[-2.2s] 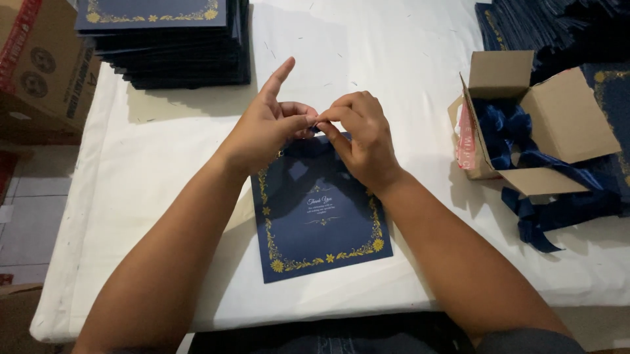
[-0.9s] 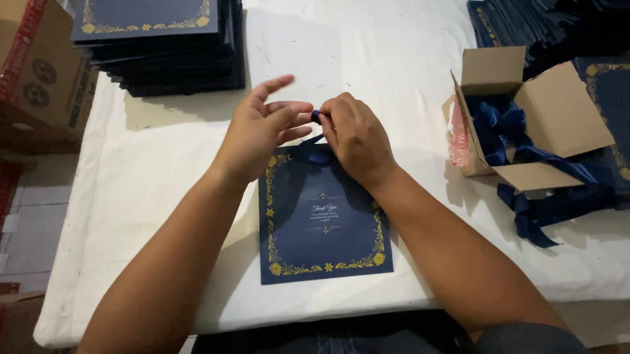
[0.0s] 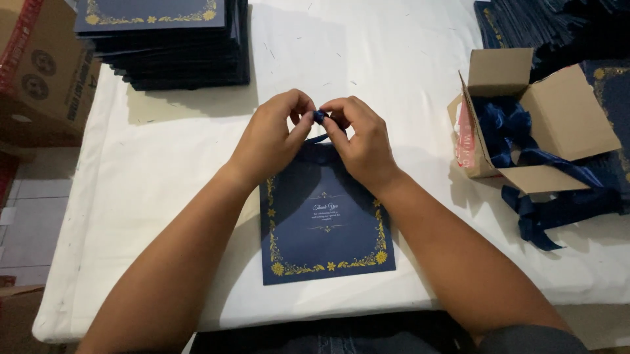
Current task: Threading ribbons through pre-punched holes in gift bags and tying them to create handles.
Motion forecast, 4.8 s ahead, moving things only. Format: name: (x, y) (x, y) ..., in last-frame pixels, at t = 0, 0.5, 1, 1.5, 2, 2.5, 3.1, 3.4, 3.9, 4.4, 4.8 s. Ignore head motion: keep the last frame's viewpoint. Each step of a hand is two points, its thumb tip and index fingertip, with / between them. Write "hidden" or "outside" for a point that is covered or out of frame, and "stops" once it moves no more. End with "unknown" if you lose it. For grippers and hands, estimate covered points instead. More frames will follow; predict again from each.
navy satin ribbon: (319, 128) (321, 126) (323, 121) (325, 124) (321, 123) (340, 117) (333, 125) (333, 126) (336, 125) (334, 127) (326, 127)
left hand: (310, 116)/(314, 114) (307, 109)/(311, 109) (310, 110)/(315, 106) (314, 108)/(319, 101) (310, 104)/(313, 86) (336, 125)/(345, 113) (332, 124)/(338, 126) (331, 128)/(337, 129) (331, 130)/(339, 130) (329, 130)/(336, 131) (327, 132)/(330, 121)
right hand: (324, 115)/(323, 111) (327, 110)/(323, 115) (332, 110)/(324, 116) (334, 113)/(326, 121) (328, 113)/(320, 117) (334, 106)/(338, 104) (338, 107)/(343, 106) (341, 112)/(345, 103) (355, 94)/(349, 105) (345, 115)/(345, 109) (331, 129)/(330, 103)

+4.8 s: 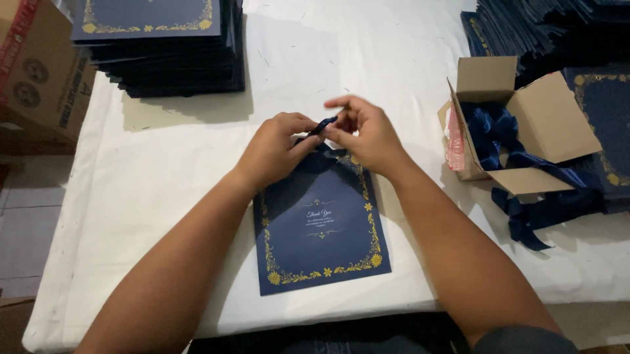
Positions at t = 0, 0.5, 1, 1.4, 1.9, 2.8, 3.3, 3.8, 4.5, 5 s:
navy gift bag with gold floral border: (319, 218) (322, 227) (347, 174) (408, 233) (416, 254) (396, 248) (370, 205) (388, 133) (332, 202) (331, 201)
navy satin ribbon: (320, 133) (299, 137) (461, 98) (537, 205) (369, 238) (376, 273) (353, 178) (333, 94) hidden hidden
left hand: (322, 138)/(324, 127) (286, 169)/(275, 168) (323, 146)/(307, 138) (370, 273)/(340, 273) (381, 310)/(341, 310) (353, 279)/(334, 271) (296, 165)/(290, 171) (261, 104)/(255, 89) (346, 193)/(348, 154) (342, 182)/(348, 150)
right hand: (325, 135)/(324, 109) (317, 145)/(316, 135) (443, 101)/(455, 80) (516, 223)/(521, 201) (382, 283)/(381, 224) (419, 315)/(404, 284) (471, 237)/(520, 193) (419, 207)/(404, 172) (592, 160)/(604, 153) (620, 167)/outside

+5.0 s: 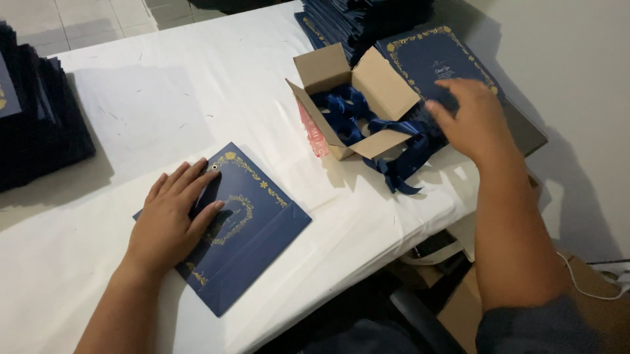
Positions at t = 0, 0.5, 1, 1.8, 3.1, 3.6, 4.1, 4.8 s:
navy satin ribbon: hidden (418, 133) (427, 103) (510, 27) (313, 186) (293, 184) (294, 182) (295, 178)
left hand: (220, 204)/(217, 172) (220, 204)/(217, 170) (220, 205)/(217, 172) (223, 205)/(214, 169) (224, 212)/(222, 221) (203, 196)/(207, 206) (173, 179)/(187, 184) (195, 195)/(195, 184)
right hand: (427, 106)/(435, 91) (419, 116)/(430, 119) (412, 67)/(439, 82) (396, 9)/(387, 7) (262, 228)/(233, 203) (189, 204)/(182, 186) (199, 189)/(199, 186) (202, 195)/(200, 190)

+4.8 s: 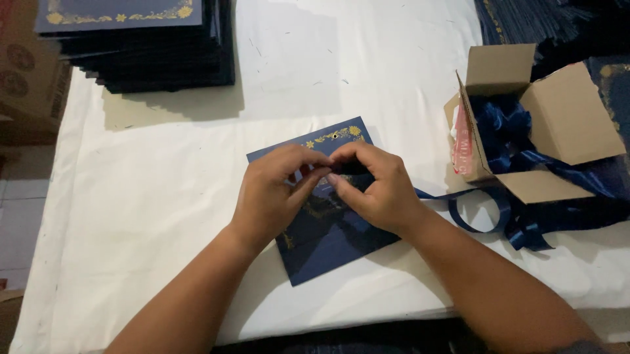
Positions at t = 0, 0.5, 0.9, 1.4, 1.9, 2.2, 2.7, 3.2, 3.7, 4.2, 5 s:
navy gift bag with gold floral border: (325, 199) (325, 199) (325, 199) (325, 199) (325, 199) (325, 199) (325, 199) (325, 199) (333, 206) (334, 224) (341, 233)
navy satin ribbon: (438, 197) (442, 184) (442, 184) (440, 186) (440, 187) (441, 189) (442, 190) (447, 193) (467, 190) (450, 190) (448, 190)
left hand: (323, 169)/(330, 159) (327, 168)/(330, 151) (323, 169)/(331, 160) (321, 167)/(328, 164) (320, 175)/(332, 172) (317, 170)/(328, 170) (322, 166)/(327, 173) (314, 148)/(313, 141) (320, 154)/(321, 130) (319, 164)/(331, 153) (330, 165)/(335, 160)
right hand: (330, 172)/(328, 165) (338, 166)/(334, 171) (335, 167)/(330, 161) (338, 169)/(332, 168) (338, 162)/(327, 180) (337, 164)/(331, 170) (332, 165)/(328, 163) (342, 158)/(341, 163) (359, 139)/(362, 142) (345, 154)/(348, 158) (336, 163)/(342, 166)

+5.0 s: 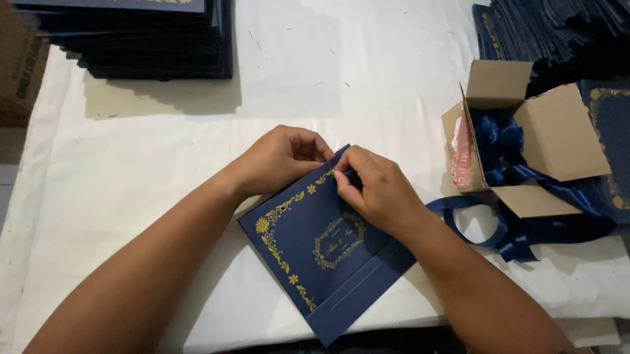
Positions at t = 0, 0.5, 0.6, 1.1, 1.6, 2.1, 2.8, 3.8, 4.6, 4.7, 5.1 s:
navy gift bag with gold floral border: (337, 242) (336, 241) (335, 242) (338, 245) (328, 250) (333, 258) stops
navy satin ribbon: (448, 204) (448, 203) (448, 203) (446, 204) (429, 198) (356, 163) (292, 118) (339, 168) (322, 169) (323, 167) (323, 163)
left hand: (329, 171)/(334, 167) (329, 173)/(335, 166) (332, 172)/(336, 165) (325, 166)/(334, 158) (286, 118)/(292, 94) (342, 170)/(338, 152) (242, 55)/(244, 58) (353, 191)/(347, 182) (330, 183)/(327, 158) (333, 190)/(333, 167) (319, 181)/(328, 173)
right hand: (336, 170)/(341, 173) (336, 171)/(342, 173) (335, 172)/(340, 173) (329, 184)/(334, 146) (328, 188)/(330, 138) (374, 153)/(371, 148) (317, 170)/(316, 137) (356, 188)/(352, 142) (338, 174)/(336, 174) (338, 174)/(335, 175) (333, 178)/(332, 179)

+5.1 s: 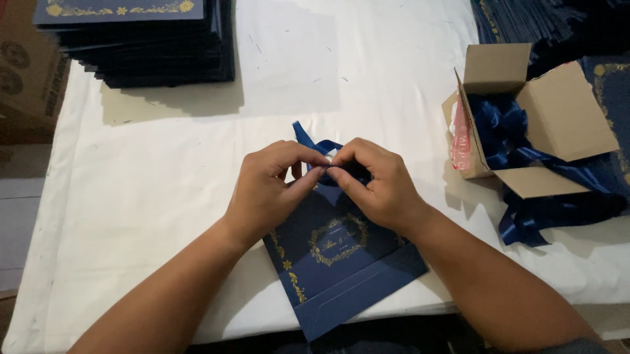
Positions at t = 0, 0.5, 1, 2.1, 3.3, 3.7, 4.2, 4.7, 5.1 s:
navy gift bag with gold floral border: (337, 243) (337, 243) (337, 243) (337, 243) (337, 243) (337, 243) (348, 231) (356, 228) (359, 230)
navy satin ribbon: (321, 150) (323, 151) (322, 151) (322, 155) (323, 154) (322, 157) (340, 141) stops
left hand: (319, 168)/(327, 160) (316, 163)/(323, 158) (319, 171)/(325, 162) (318, 177)/(333, 175) (318, 172)/(323, 180) (287, 168)/(285, 171) (294, 192)/(295, 191) (301, 180)/(311, 189) (308, 195)/(317, 195)
right hand: (332, 164)/(331, 165) (335, 163)/(332, 166) (337, 165)/(332, 165) (336, 165)/(331, 175) (329, 176)/(325, 174) (330, 178)/(332, 175) (310, 199)/(318, 196) (317, 190)/(325, 199) (314, 194)/(324, 201)

